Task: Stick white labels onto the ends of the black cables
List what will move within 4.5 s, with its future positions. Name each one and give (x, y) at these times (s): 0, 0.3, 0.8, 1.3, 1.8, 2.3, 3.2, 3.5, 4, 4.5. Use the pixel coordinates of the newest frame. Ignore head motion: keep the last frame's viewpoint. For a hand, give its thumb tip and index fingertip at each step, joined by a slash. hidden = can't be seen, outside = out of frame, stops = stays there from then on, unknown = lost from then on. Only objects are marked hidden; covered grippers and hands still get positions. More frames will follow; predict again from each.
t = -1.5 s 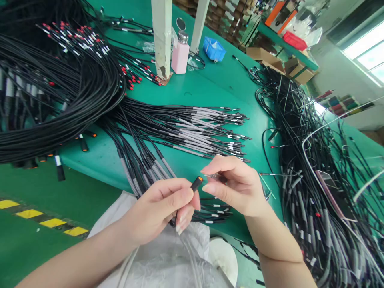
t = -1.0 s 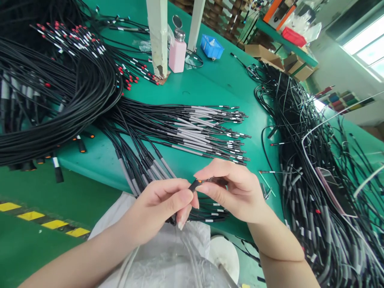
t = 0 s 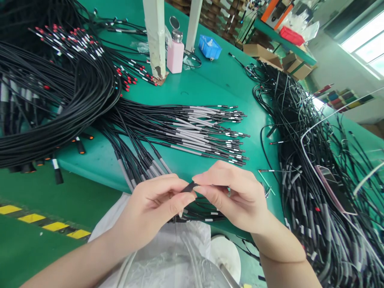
black cable with white label: (189, 188) (188, 189) (190, 184) (191, 181) (191, 178) stops
small metal tweezers: (221, 189) (220, 189) (218, 188) (211, 172) (214, 170) (215, 177) (214, 179) (219, 172) stops
left hand: (191, 192)/(184, 214) (193, 191)/(186, 204) (193, 191)/(179, 206) (194, 187)/(181, 211) (193, 193)/(180, 201) (194, 193)/(179, 201) (199, 195)/(183, 197) (198, 194)/(180, 197) (200, 194)/(180, 197) (202, 193)/(181, 195)
right hand: (199, 190)/(192, 186) (200, 195)/(189, 193) (197, 190)/(192, 188) (196, 180)/(195, 167) (206, 171)/(205, 162) (200, 177)/(201, 177) (195, 183)/(202, 183) (203, 171)/(207, 171) (199, 174)/(204, 176) (204, 169)/(205, 172)

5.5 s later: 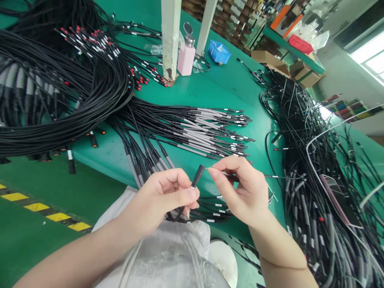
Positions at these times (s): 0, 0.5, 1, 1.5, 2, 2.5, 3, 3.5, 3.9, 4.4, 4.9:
black cable with white label: (197, 177) (200, 182) (201, 175) (202, 173) (201, 175) (199, 181) (204, 185) (197, 168) (197, 168) (195, 170) (195, 171)
small metal tweezers: (227, 174) (229, 178) (231, 173) (231, 172) (229, 176) (225, 189) (216, 172) (215, 158) (217, 175) (223, 169) (222, 172)
left hand: (203, 191)/(186, 195) (207, 199)/(189, 202) (208, 190)/(189, 195) (207, 186)/(190, 192) (210, 190)/(191, 194) (210, 200)/(189, 203) (206, 194)/(201, 209) (202, 183)/(194, 185) (200, 186)/(190, 186) (198, 185)/(189, 188) (196, 185)/(188, 189)
right hand: (211, 171)/(213, 174) (205, 177)/(216, 179) (215, 171)/(217, 173) (215, 170)/(218, 172) (211, 173)/(213, 176) (204, 190)/(207, 192) (208, 177)/(205, 166) (216, 166)/(202, 149) (201, 176)/(205, 176) (209, 169)/(212, 171) (205, 170)/(208, 173)

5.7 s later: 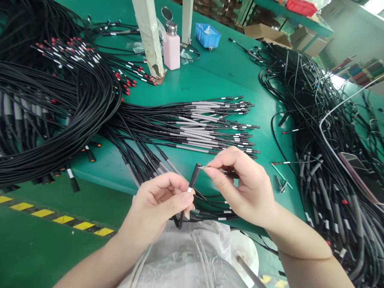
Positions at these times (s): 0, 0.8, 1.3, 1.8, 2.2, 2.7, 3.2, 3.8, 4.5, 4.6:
small metal tweezers: (226, 172) (220, 177) (225, 171) (226, 173) (226, 171) (228, 174) (224, 171) (219, 178) (218, 179) (216, 182)
right hand: (207, 171)/(210, 173) (202, 179)/(210, 180) (208, 169)/(213, 173) (203, 172)/(211, 178) (209, 170)/(216, 174) (204, 172)/(213, 178) (208, 170)/(212, 174) (202, 178)/(208, 181) (199, 180)/(205, 183) (198, 181)/(204, 185)

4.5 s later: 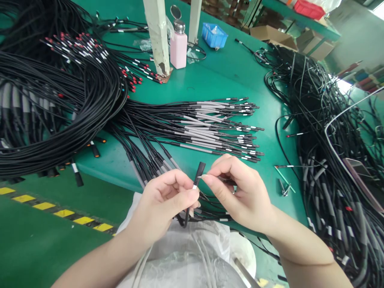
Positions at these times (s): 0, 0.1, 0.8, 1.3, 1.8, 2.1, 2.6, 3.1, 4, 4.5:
black cable with white label: (199, 174) (199, 174) (200, 174) (225, 213) hidden hidden hidden hidden hidden hidden
small metal tweezers: (224, 179) (222, 182) (222, 182) (250, 142) (280, 147) (298, 155) (291, 156) (273, 171) (253, 148) (245, 146)
small bunch of black cables: hidden hidden hidden hidden hidden (231, 150) (242, 110) (207, 99) (218, 105) (220, 110)
left hand: (201, 188)/(192, 194) (201, 188)/(191, 194) (203, 186)/(193, 192) (232, 217)/(237, 226) (228, 151)/(233, 148) (232, 155)/(233, 157) (246, 119)/(242, 131) (236, 97)/(235, 104) (231, 116)/(227, 130) (241, 124)/(230, 141)
right hand: (205, 179)/(211, 183) (204, 180)/(209, 184) (209, 178)/(208, 181) (247, 134)/(248, 135) (277, 140)/(272, 145) (296, 145)/(287, 150) (281, 147)/(274, 147) (235, 149)/(233, 150) (247, 123)/(238, 131) (236, 132)/(234, 145)

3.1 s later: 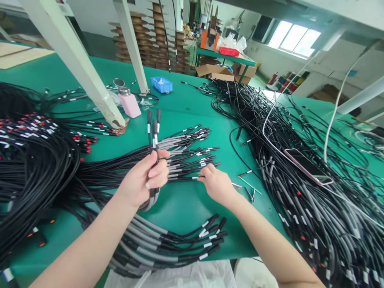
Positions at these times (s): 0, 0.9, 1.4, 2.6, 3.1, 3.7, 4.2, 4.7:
small metal tweezers: (235, 186) (192, 185) (182, 189) hidden (192, 187) (189, 189) (186, 188) (185, 191)
small bunch of black cables: (154, 150) (158, 158) (158, 164) (165, 163) (183, 170) (161, 169) stops
left hand: (163, 154)/(169, 155) (170, 164)/(171, 175) (173, 172)/(173, 186) (172, 173)/(171, 178) (185, 188)/(184, 192) (174, 172)/(175, 176) (176, 176)/(175, 182) (178, 178)/(170, 188)
right hand: (200, 177)/(199, 177) (182, 167)/(182, 171) (169, 182)/(178, 188) (172, 184)/(172, 196) (191, 166)/(188, 164) (176, 182)/(181, 190) (169, 189)/(173, 196) (169, 191)/(171, 198)

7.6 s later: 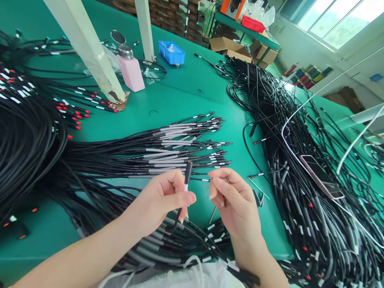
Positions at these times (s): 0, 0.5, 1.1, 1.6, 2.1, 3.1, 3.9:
small metal tweezers: (216, 206) (249, 191) (253, 195) (253, 206) (244, 194) (204, 206) (199, 202)
small bunch of black cables: (185, 188) (207, 240) (209, 240) (209, 240) (209, 240) hidden hidden
bunch of black cables with connectors: hidden (201, 173) (211, 173) (209, 152) (152, 140) (147, 148) (158, 153)
left hand: (201, 193)/(177, 195) (209, 243)/(204, 242) (199, 179)/(201, 175) (209, 158)/(202, 170) (188, 156)/(182, 160) (186, 163)/(166, 185) (188, 177)/(186, 182)
right hand: (215, 178)/(210, 176) (254, 166)/(256, 161) (249, 172)/(246, 168) (266, 172)/(265, 168) (205, 186)/(203, 188) (182, 184)/(176, 190) (177, 188)/(181, 192)

